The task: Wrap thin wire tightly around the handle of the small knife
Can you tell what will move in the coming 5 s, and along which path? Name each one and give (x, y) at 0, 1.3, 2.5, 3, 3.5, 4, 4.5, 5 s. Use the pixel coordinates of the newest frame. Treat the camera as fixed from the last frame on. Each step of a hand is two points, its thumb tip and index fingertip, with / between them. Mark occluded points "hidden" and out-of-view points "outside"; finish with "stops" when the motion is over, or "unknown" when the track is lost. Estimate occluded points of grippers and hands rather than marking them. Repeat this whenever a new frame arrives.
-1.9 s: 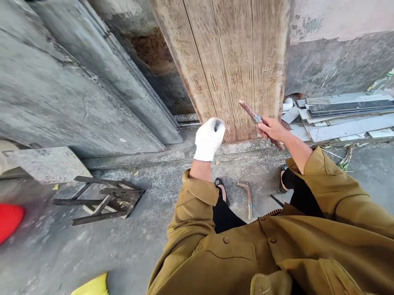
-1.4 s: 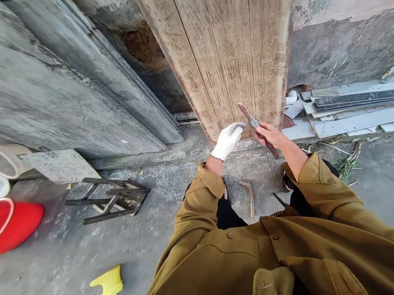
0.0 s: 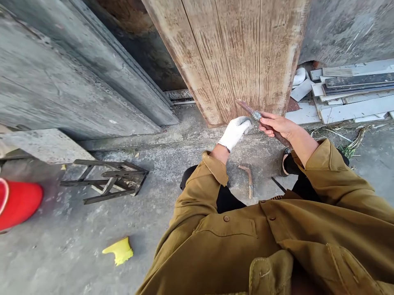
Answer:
small knife with wire-wrapped wooden handle: (259, 117) (275, 110) (271, 145) (272, 120) (270, 119) (275, 149) (273, 116) (283, 95)
coil of thin wire: (249, 122) (258, 132) (256, 129) (256, 129) (257, 133) (256, 135) (260, 133) (260, 136)
left hand: (251, 123)/(251, 126) (260, 133)/(265, 137) (258, 132)/(258, 134) (261, 131)/(259, 134) (261, 135)/(261, 137) (258, 137)/(259, 138) (260, 135)/(262, 138) (261, 136)/(263, 140)
right hand: (255, 121)/(256, 120) (271, 116)/(274, 124) (275, 145)/(280, 144) (274, 125)/(275, 128) (269, 125)/(271, 129) (278, 148)/(282, 148) (276, 122)/(277, 125) (280, 101)/(281, 106)

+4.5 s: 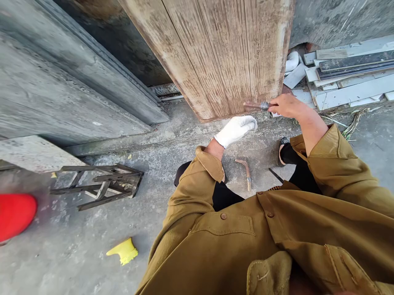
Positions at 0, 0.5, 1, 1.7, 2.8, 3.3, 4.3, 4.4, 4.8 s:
small knife with wire-wrapped wooden handle: (266, 106) (275, 81) (265, 136) (267, 134) (270, 136) (265, 118) (266, 111) (265, 126) (267, 128)
coil of thin wire: (253, 125) (254, 128) (243, 120) (249, 125) (258, 127) (258, 131) (249, 126) (245, 123) (245, 122)
bent wooden stick: (247, 171) (247, 171) (247, 171) (247, 171) (254, 165) (254, 165) (248, 154) (247, 154) (243, 156)
left hand: (253, 127)/(255, 130) (254, 128)/(256, 132) (243, 122)/(246, 125) (253, 127)/(252, 129) (258, 115)/(260, 125) (256, 119)/(257, 127) (250, 129)/(252, 131) (246, 125)/(248, 127) (248, 125)/(248, 126)
right hand: (269, 112)/(270, 115) (271, 88)/(273, 94) (271, 137)/(274, 136) (271, 135)/(272, 136) (275, 141)/(271, 141) (267, 125)/(269, 127) (268, 116)/(270, 116) (269, 128)/(269, 128) (270, 131)/(265, 131)

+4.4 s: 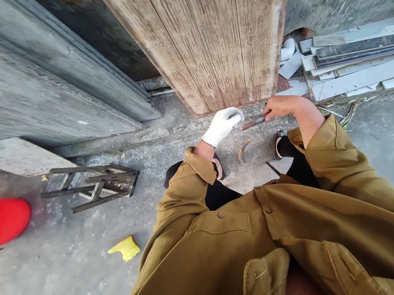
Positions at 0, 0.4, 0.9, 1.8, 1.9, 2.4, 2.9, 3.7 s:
small knife with wire-wrapped wooden handle: (261, 119) (262, 121) (263, 95) (260, 129) (259, 140) (261, 84) (258, 138) (257, 131)
coil of thin wire: (239, 116) (240, 116) (248, 123) (247, 131) (244, 128) (250, 134) (228, 113) (232, 114)
left hand: (241, 119)/(243, 121) (243, 119)/(243, 120) (253, 123)/(250, 128) (251, 133)/(249, 137) (249, 131)/(246, 133) (257, 136)/(252, 139) (233, 109)/(232, 114) (241, 110)/(235, 117)
right hand: (265, 122)/(265, 121) (266, 124)/(261, 124) (265, 99)/(267, 101) (265, 130)/(269, 128) (267, 140)/(270, 138) (263, 90)/(268, 92) (265, 137)/(266, 138) (265, 130)/(267, 133)

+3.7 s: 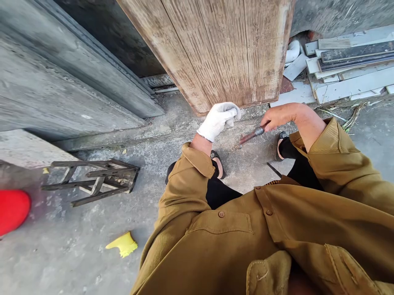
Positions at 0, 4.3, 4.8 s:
small knife with wire-wrapped wooden handle: (260, 131) hidden (267, 83)
coil of thin wire: (235, 113) (249, 124) (246, 118)
left hand: (245, 109)/(238, 116) (257, 124)/(249, 129) (249, 116)/(248, 121)

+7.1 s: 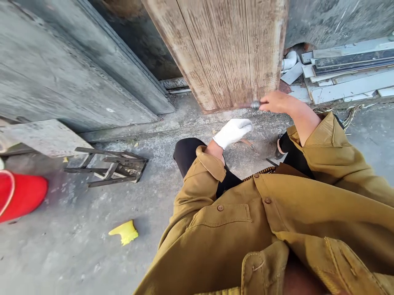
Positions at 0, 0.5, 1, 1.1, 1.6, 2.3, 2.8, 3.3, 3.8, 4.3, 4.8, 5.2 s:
small knife with wire-wrapped wooden handle: (257, 105) (258, 103) (261, 124) (264, 140) (273, 87) (269, 88) (264, 134) (266, 112) (269, 84) (269, 135) (272, 82) (270, 122)
coil of thin wire: (249, 128) (241, 124) (240, 118) (242, 120) (247, 125) (248, 126) (238, 121) (248, 125) (250, 126) (247, 128) (254, 126) (249, 125)
bent wooden stick: (246, 143) (242, 145) (245, 151) (241, 154) hidden hidden hidden hidden hidden hidden hidden hidden
left hand: (252, 128)/(250, 132) (246, 121)/(245, 127) (242, 118)/(242, 123) (243, 119)/(243, 124) (254, 124)/(250, 131) (252, 124)/(249, 130) (243, 116)/(242, 121) (256, 124)/(251, 129) (255, 125)/(253, 130) (251, 128)/(250, 132) (259, 121)/(257, 129) (251, 125)/(251, 129)
right hand: (257, 112)/(262, 114) (255, 109)/(264, 115) (265, 127)/(267, 128) (269, 142)/(272, 140) (276, 93)/(280, 99) (270, 95)/(273, 99) (266, 135)/(269, 135) unknown

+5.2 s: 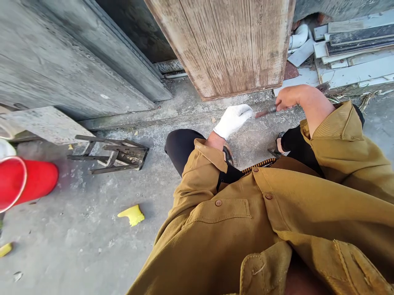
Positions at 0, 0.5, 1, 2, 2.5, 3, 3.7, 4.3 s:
small knife with wire-wrapped wooden handle: (273, 110) (267, 104) (266, 108) (269, 126) (282, 59) (263, 127) (266, 121) (276, 71)
coil of thin wire: (249, 113) (243, 113) (255, 118) (251, 118) (256, 115) (242, 108) (249, 111) (254, 114)
left hand: (251, 113)/(251, 117) (247, 109)/(247, 114) (257, 121)/(257, 125) (254, 117)/(254, 121) (259, 115)/(259, 120) (244, 107)/(245, 112) unknown
right hand: (276, 111)/(280, 111) (270, 110)/(273, 111) (266, 109)/(269, 108) (276, 126)/(279, 124) (281, 68)/(281, 74) (270, 128)/(275, 128) (271, 122)/(275, 122) (276, 79)/(279, 85)

